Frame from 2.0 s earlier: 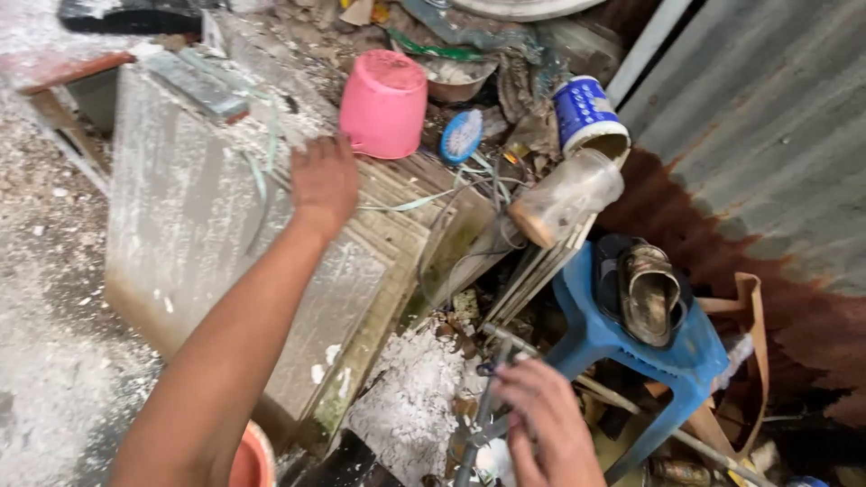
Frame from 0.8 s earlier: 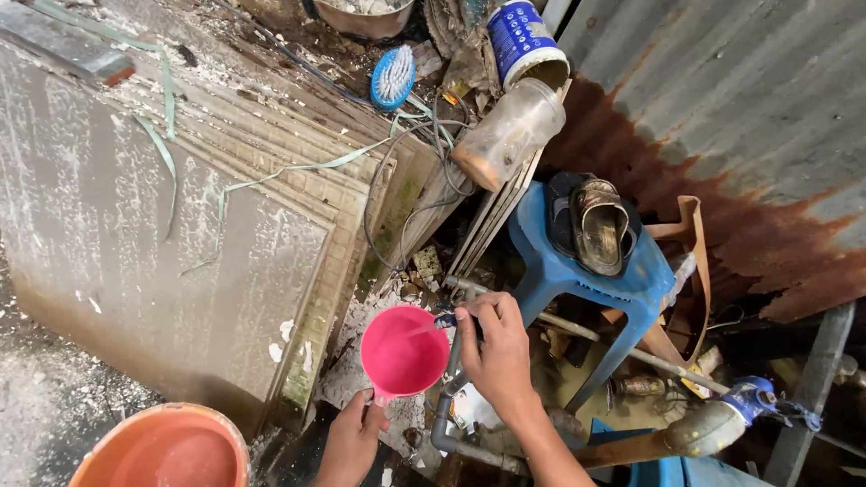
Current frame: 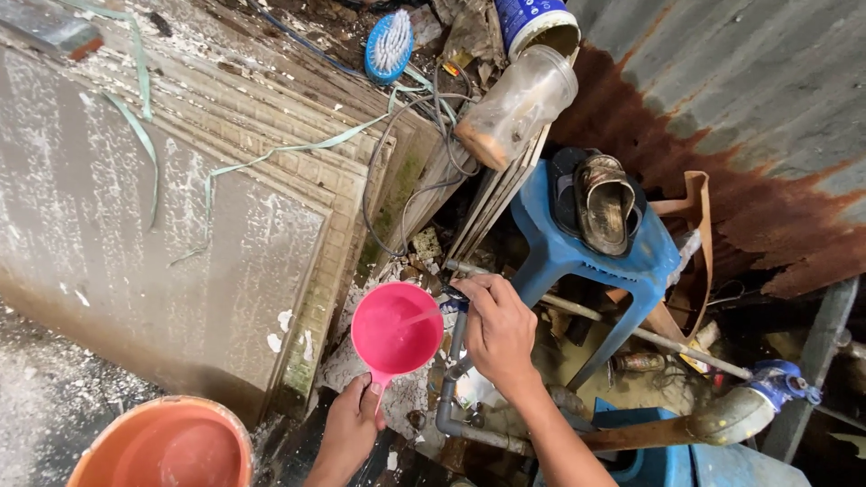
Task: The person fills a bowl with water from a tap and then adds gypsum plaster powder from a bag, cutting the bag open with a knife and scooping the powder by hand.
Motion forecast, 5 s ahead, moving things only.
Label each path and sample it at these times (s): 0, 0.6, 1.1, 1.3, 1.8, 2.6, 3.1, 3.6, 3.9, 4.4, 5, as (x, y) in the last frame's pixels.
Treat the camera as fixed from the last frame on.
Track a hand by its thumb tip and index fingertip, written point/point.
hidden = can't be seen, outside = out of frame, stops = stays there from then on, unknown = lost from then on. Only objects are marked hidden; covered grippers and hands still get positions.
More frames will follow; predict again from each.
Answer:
pink plastic water dipper: (396, 329) (402, 336) (412, 342) (413, 343) (407, 340) (407, 343) (409, 344) (411, 343) (409, 343) (412, 339) (417, 339)
left hand: (376, 383)/(386, 390) (379, 381)/(387, 396) (388, 378)/(378, 413) (392, 380)/(382, 411) (386, 376)/(377, 411) (385, 379)/(367, 420) (388, 378)/(372, 419) (390, 380)/(374, 423) (388, 382)/(380, 413) (394, 380)/(383, 407) (399, 371)/(385, 406)

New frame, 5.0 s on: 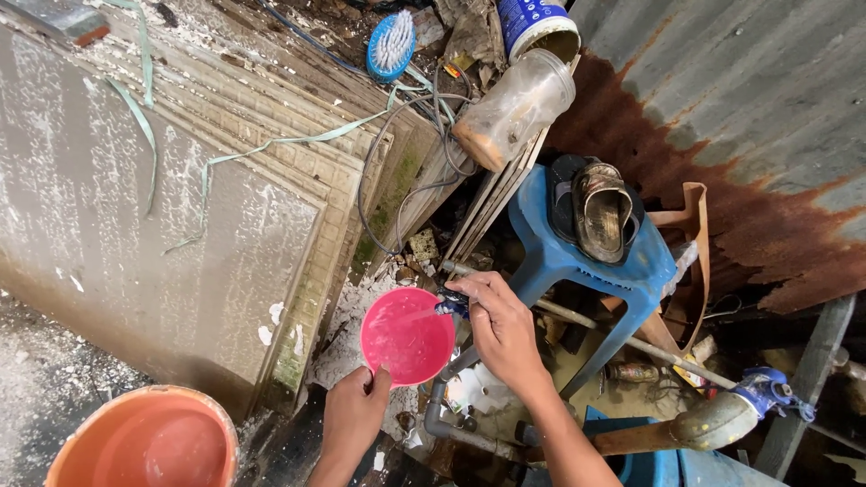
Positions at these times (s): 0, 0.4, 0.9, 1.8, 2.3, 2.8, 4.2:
right hand: (483, 305)/(450, 288) (481, 303)/(450, 287) (482, 303)/(449, 289) (485, 304)/(451, 290) (489, 303)/(451, 291) (487, 306)/(450, 293) (480, 313)/(453, 324)

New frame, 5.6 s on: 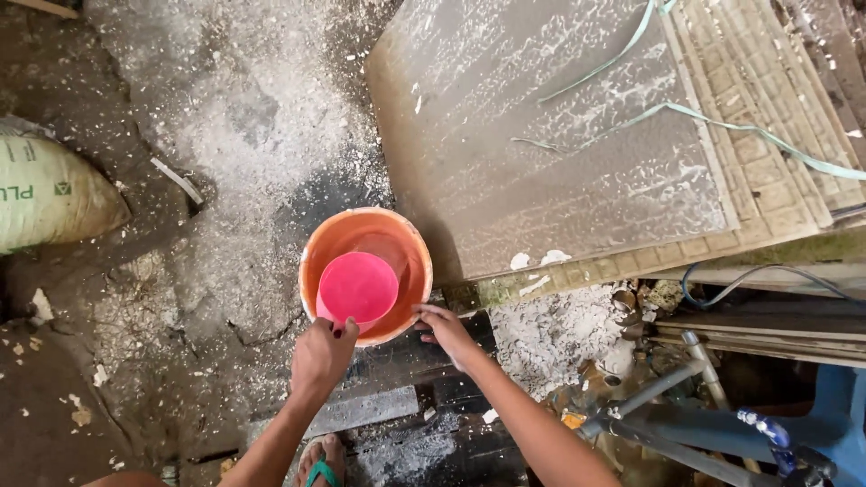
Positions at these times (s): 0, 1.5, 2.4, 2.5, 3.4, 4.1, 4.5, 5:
pink plastic water dipper: (357, 291) (639, 351) (666, 359) (664, 358) (668, 362) (668, 374) (657, 368) (661, 370)
blue tap handle: (766, 430) (766, 430) (774, 421) stops
left hand: (353, 324)/(346, 349) (593, 386)/(576, 389) (620, 394)/(607, 374) (620, 392)/(609, 377) (616, 398)/(611, 382) (613, 411)/(609, 387) (600, 411)/(597, 376) (619, 411)/(608, 396)
right hand: (423, 315)/(410, 308) outside/(862, 439) (813, 432)/(802, 443) (818, 435)/(801, 437) (829, 444)/(794, 412) stops

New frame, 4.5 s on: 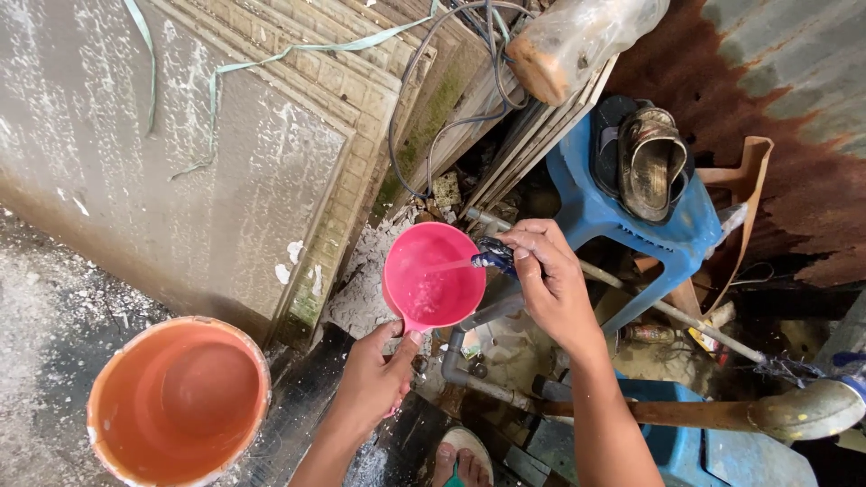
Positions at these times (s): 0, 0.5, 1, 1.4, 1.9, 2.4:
pink plastic water dipper: (434, 275) (429, 278) (424, 278) (419, 277) (399, 280) (160, 392)
left hand: (416, 347)/(406, 317) (420, 337)/(419, 327) (417, 336)/(420, 331) (414, 333)/(413, 324) (403, 340)/(402, 326) (259, 437)/(269, 443)
right hand: (521, 248)/(497, 241) (521, 249)/(498, 240) (522, 251)/(498, 243) (525, 253)/(494, 251) (535, 267)/(514, 295) (357, 371)/(363, 376)

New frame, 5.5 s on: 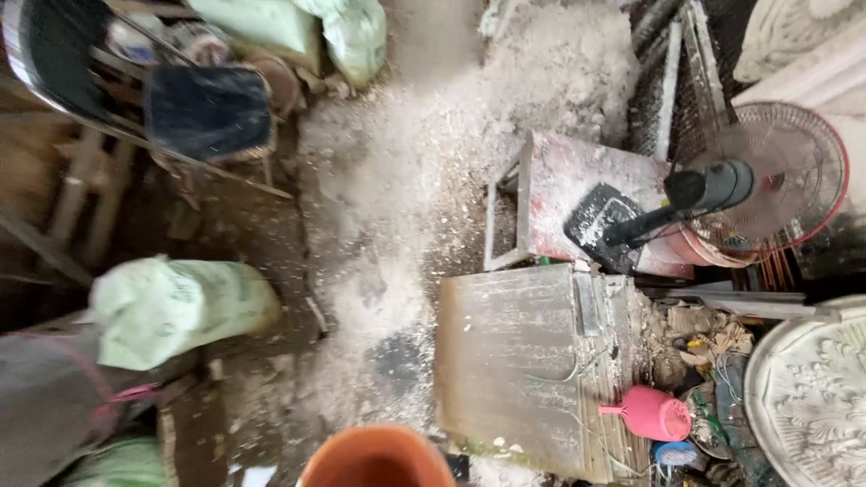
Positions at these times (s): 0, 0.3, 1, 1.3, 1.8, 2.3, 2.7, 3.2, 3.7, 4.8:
orange plastic bowl: hidden (351, 371) outside outside outside outside outside outside outside outside

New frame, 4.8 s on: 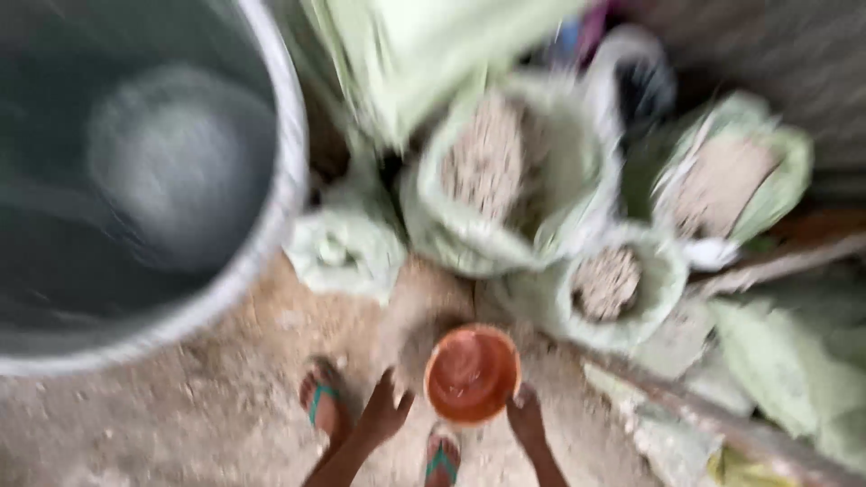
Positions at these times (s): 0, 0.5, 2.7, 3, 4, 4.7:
green gypsum plaster bag: (433, 47) (433, 47) outside outside (344, 334) (349, 465)
left hand: (411, 386)/(392, 365) outside unknown
right hand: (505, 384)/(523, 382) (465, 92)/(455, 116) outside outside (388, 365)/(405, 369) outside/(430, 468)

